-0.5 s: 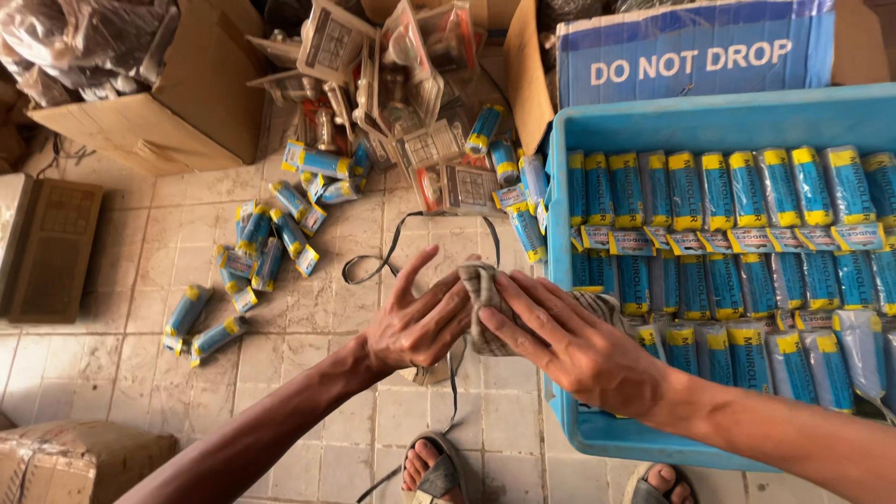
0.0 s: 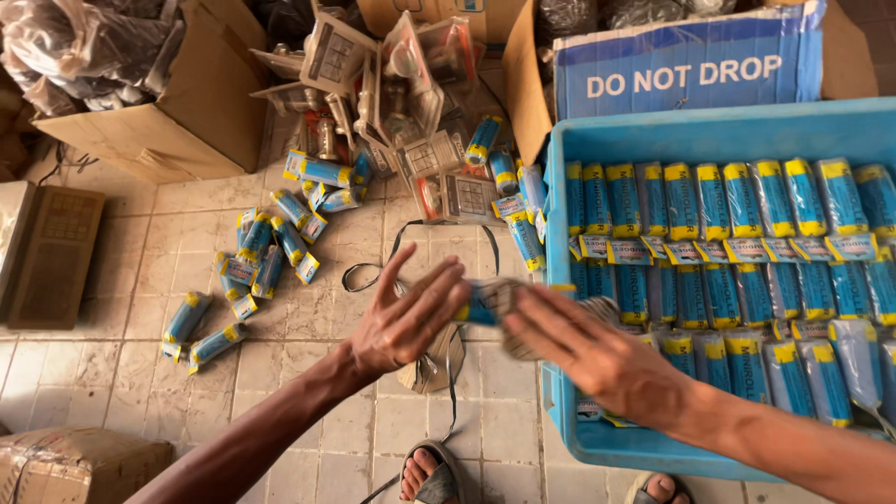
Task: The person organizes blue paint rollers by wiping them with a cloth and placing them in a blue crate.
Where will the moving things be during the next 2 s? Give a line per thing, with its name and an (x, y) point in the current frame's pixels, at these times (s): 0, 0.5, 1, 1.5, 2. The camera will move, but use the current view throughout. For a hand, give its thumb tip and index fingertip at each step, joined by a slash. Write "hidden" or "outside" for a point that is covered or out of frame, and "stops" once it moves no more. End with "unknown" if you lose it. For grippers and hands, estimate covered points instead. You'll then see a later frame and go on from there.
blue paint roller in plastic wrap: (490, 302) (482, 286) (498, 286) (503, 290) (496, 312)
grey striped cloth: (525, 322) (560, 314) (593, 352) (612, 355) (564, 311)
left hand: (468, 304)/(465, 286) (432, 277)/(434, 263) (471, 313)/(457, 261) (460, 293)/(470, 269) (471, 314)/(479, 301)
right hand: (577, 339)/(512, 320) (647, 316)/(550, 295) (601, 325)/(562, 295) (590, 312)/(602, 283) (573, 328)/(511, 315)

